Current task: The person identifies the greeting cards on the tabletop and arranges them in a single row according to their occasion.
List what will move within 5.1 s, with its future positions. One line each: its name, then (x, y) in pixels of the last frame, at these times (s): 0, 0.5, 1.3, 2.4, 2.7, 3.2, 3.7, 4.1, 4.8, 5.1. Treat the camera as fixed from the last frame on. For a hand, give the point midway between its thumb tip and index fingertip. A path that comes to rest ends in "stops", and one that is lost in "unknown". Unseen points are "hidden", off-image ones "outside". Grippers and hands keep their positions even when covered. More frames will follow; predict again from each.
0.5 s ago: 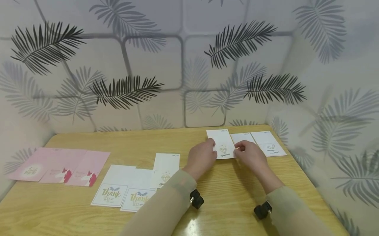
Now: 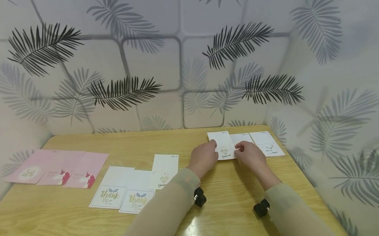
white card with diamond design: (164, 171) (164, 171) (164, 171) (164, 171) (164, 171) (164, 171) (164, 171) (164, 171) (152, 170) (153, 171)
left hand: (214, 148) (214, 148) (214, 150) (211, 146) (202, 146) (177, 149) (159, 155) (156, 159) (157, 164) (158, 163)
right hand: (233, 148) (233, 150) (232, 152) (233, 148) (228, 149) (208, 154) (192, 157) (185, 159) (181, 161) (182, 160)

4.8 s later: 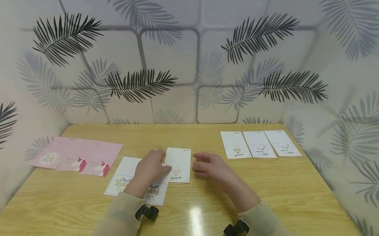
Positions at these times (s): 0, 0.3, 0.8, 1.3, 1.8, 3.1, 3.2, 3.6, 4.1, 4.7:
white card with diamond design: (178, 165) (178, 165) (178, 165) (178, 165) (179, 165) (189, 156) (190, 154) (195, 151) (202, 147) (207, 144)
left hand: (170, 158) (170, 157) (170, 157) (170, 157) (172, 157) (177, 152) (178, 151) (184, 148) (190, 145) (195, 144)
right hand: (194, 156) (195, 155) (194, 155) (191, 158) (190, 159) (199, 152) (200, 151) (206, 148) (212, 147) (217, 147)

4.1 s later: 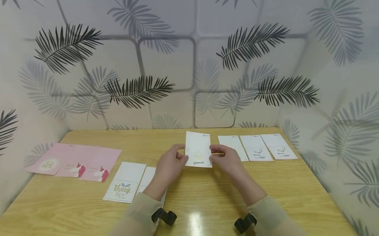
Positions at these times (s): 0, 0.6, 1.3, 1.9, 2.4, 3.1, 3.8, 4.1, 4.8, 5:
white card with diamond design: (198, 149) (203, 146) (208, 146) stops
left hand: (188, 149) (193, 147) (198, 147) (199, 151) (199, 152) (199, 154) (199, 154) (199, 154) (199, 150) (196, 148)
right hand: (209, 150) (214, 150) (217, 151) stops

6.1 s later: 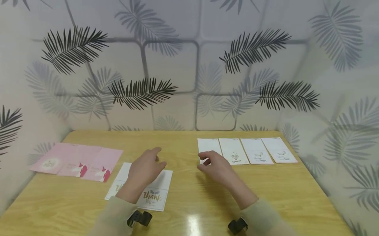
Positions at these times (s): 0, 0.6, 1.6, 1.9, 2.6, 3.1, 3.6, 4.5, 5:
left hand: (167, 153) (157, 166) (154, 175) (155, 175) (156, 174) (157, 174) (158, 173) (157, 180) (157, 180)
right hand: (198, 157) (183, 162) (175, 167) (174, 168) (175, 170) (176, 168) (177, 168) (177, 166) (180, 155)

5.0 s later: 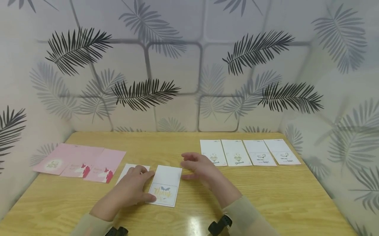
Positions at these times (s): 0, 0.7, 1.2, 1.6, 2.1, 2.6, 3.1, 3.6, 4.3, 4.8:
white thank-you card with blue bow: (165, 185) (164, 183) (164, 180) (167, 177) (173, 165) (177, 158) (182, 149) (187, 147) (189, 149) (189, 150)
left hand: (160, 181) (159, 181) (160, 179) (162, 174) (161, 166) (167, 162) (172, 153) (178, 151) (180, 151) (181, 154)
right hand: (183, 156) (183, 156) (178, 163) (180, 164) (188, 158) (191, 152) (193, 150) (198, 149) (199, 153) (197, 154)

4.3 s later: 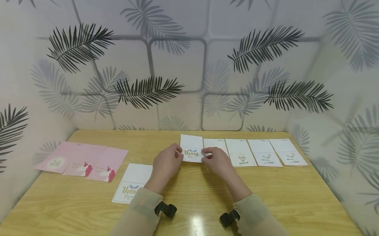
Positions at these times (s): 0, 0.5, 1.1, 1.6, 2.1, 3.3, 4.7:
left hand: (183, 151) (184, 153) (186, 156) (186, 157) (186, 157) (186, 158) (154, 159)
right hand: (202, 153) (201, 154) (200, 158) (200, 158) (200, 158) (200, 157) (183, 157)

